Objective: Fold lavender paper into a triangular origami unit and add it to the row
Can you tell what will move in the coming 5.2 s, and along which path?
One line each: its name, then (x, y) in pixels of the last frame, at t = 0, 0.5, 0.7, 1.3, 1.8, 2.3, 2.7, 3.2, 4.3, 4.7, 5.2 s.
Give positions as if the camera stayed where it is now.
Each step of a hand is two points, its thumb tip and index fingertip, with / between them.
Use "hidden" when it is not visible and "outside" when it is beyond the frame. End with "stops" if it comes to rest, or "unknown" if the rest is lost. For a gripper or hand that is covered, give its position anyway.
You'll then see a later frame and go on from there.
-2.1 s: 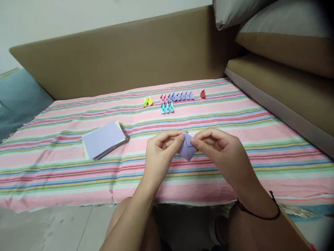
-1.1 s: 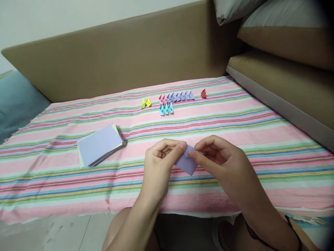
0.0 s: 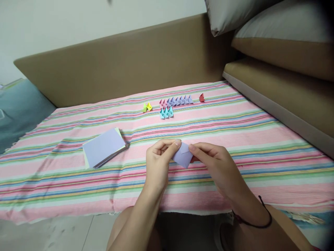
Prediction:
folded lavender origami paper: (183, 155) (182, 154) (182, 154) (184, 154) (183, 154) (182, 154) (187, 148) (188, 141) (191, 141) (186, 139) (188, 149)
left hand: (180, 142)/(180, 143) (179, 141)/(179, 143) (179, 141)/(179, 143) (182, 142)/(181, 145) (180, 141)/(180, 144) (178, 140)/(178, 142) (185, 143)/(184, 142) (186, 146)/(183, 134) (184, 143)/(188, 140) (185, 143)/(183, 139) (188, 149)/(185, 136)
right hand: (188, 146)/(183, 153) (190, 145)/(188, 156) (192, 144)/(187, 155) (181, 152)/(183, 156) (186, 150)/(184, 158) (192, 148)/(180, 153) (191, 145)/(187, 144) (196, 143)/(193, 138) (191, 145)/(191, 140) (189, 145)/(190, 140) (190, 147)/(189, 143)

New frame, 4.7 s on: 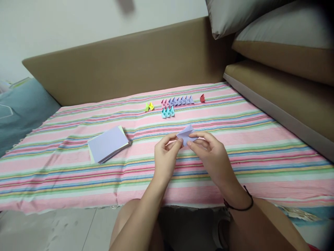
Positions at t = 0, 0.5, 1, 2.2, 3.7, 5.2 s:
folded lavender origami paper: (186, 136) (188, 145) (184, 144) (186, 148) (186, 149) (182, 148)
right hand: (189, 141)/(190, 137) (190, 143)/(189, 139) (197, 143)/(184, 141) (191, 148)/(194, 147) (184, 145)/(188, 150) (178, 146)/(177, 144)

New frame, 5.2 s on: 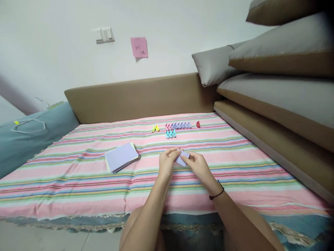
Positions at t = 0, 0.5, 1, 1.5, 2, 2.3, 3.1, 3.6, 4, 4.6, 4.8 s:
folded lavender origami paper: (183, 158) (183, 158) (184, 161) (189, 160) (190, 154) (191, 154) (191, 155) (193, 156) (194, 156) stops
left hand: (181, 150)/(180, 149) (182, 151)/(181, 149) (186, 153)/(185, 152) (189, 152)/(188, 149) (186, 153)/(186, 152) (186, 153)/(187, 152) (186, 154)/(185, 153) (192, 160)/(189, 153) (190, 157)/(192, 157) (194, 158)/(191, 151) (195, 157)/(194, 150)
right hand: (180, 156)/(179, 156) (182, 157)/(183, 160) (188, 159)/(184, 164) (191, 159)/(188, 159) (194, 157)/(191, 152) (196, 158)/(193, 153) (196, 158)/(193, 149) (199, 154)/(198, 154) (196, 161)/(194, 155) (198, 157)/(201, 155) (198, 156)/(202, 154)

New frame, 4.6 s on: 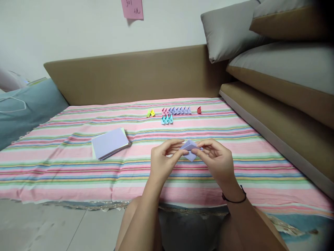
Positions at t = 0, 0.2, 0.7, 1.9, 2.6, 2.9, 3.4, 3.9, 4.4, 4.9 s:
folded lavender origami paper: (190, 150) (191, 149) (191, 149) (188, 153) (188, 152) (187, 152) (183, 153) (184, 157) (188, 157) (189, 156)
left hand: (188, 151)/(186, 143) (189, 150)/(189, 141) (189, 148)/(190, 142) (185, 145)/(185, 146) (186, 145)/(186, 146) (184, 144)/(185, 145) (183, 145)/(183, 147) (184, 149)/(183, 151) (187, 150)/(186, 152) (188, 150)/(187, 152)
right hand: (193, 150)/(197, 148) (194, 149)/(198, 147) (194, 148)/(198, 148) (187, 151)/(189, 146) (190, 148)/(191, 146) (192, 146)/(191, 145) (188, 150)/(186, 151) (181, 157)/(183, 157) (180, 158)/(185, 158) (179, 160)/(185, 151)

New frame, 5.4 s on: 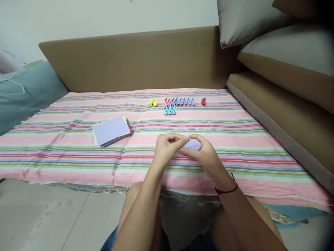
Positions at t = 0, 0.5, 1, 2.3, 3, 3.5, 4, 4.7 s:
folded lavender origami paper: (191, 145) (188, 144) (189, 139) (185, 138) (183, 137) (183, 141) (189, 136) (189, 140)
left hand: (191, 139)/(189, 142) (189, 139)/(187, 137) (189, 142)/(187, 138) (182, 135)/(181, 133) (184, 135)/(184, 133) (184, 135)/(182, 131) (187, 137)/(187, 136) (187, 136)/(183, 132)
right hand: (181, 149)/(186, 140) (189, 141)/(190, 139) (189, 139)/(192, 136) (191, 137)/(189, 131) (190, 146)/(185, 138) (192, 145)/(186, 144) (198, 140)/(192, 139) (197, 144)/(186, 144)

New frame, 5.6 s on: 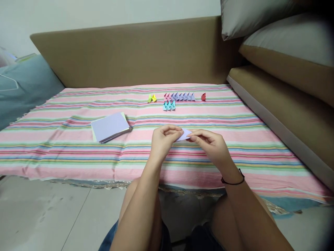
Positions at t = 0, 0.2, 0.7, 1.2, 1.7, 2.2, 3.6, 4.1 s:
folded lavender origami paper: (184, 135) (188, 137) (190, 128) (194, 130) (196, 128) (198, 126) (196, 137) (195, 134)
left hand: (187, 132)/(182, 131) (187, 133)/(186, 134) (193, 136)/(189, 127) (191, 137)/(193, 135) (191, 133)/(192, 129) (192, 132)/(192, 125) (191, 135)/(194, 132) (200, 136)/(192, 135)
right hand: (191, 137)/(188, 138) (193, 133)/(191, 137) (196, 134)/(196, 130) (200, 136)/(199, 132) (201, 136)/(205, 133) (203, 133)/(205, 132) (197, 131)/(195, 132) (198, 129)/(199, 130)

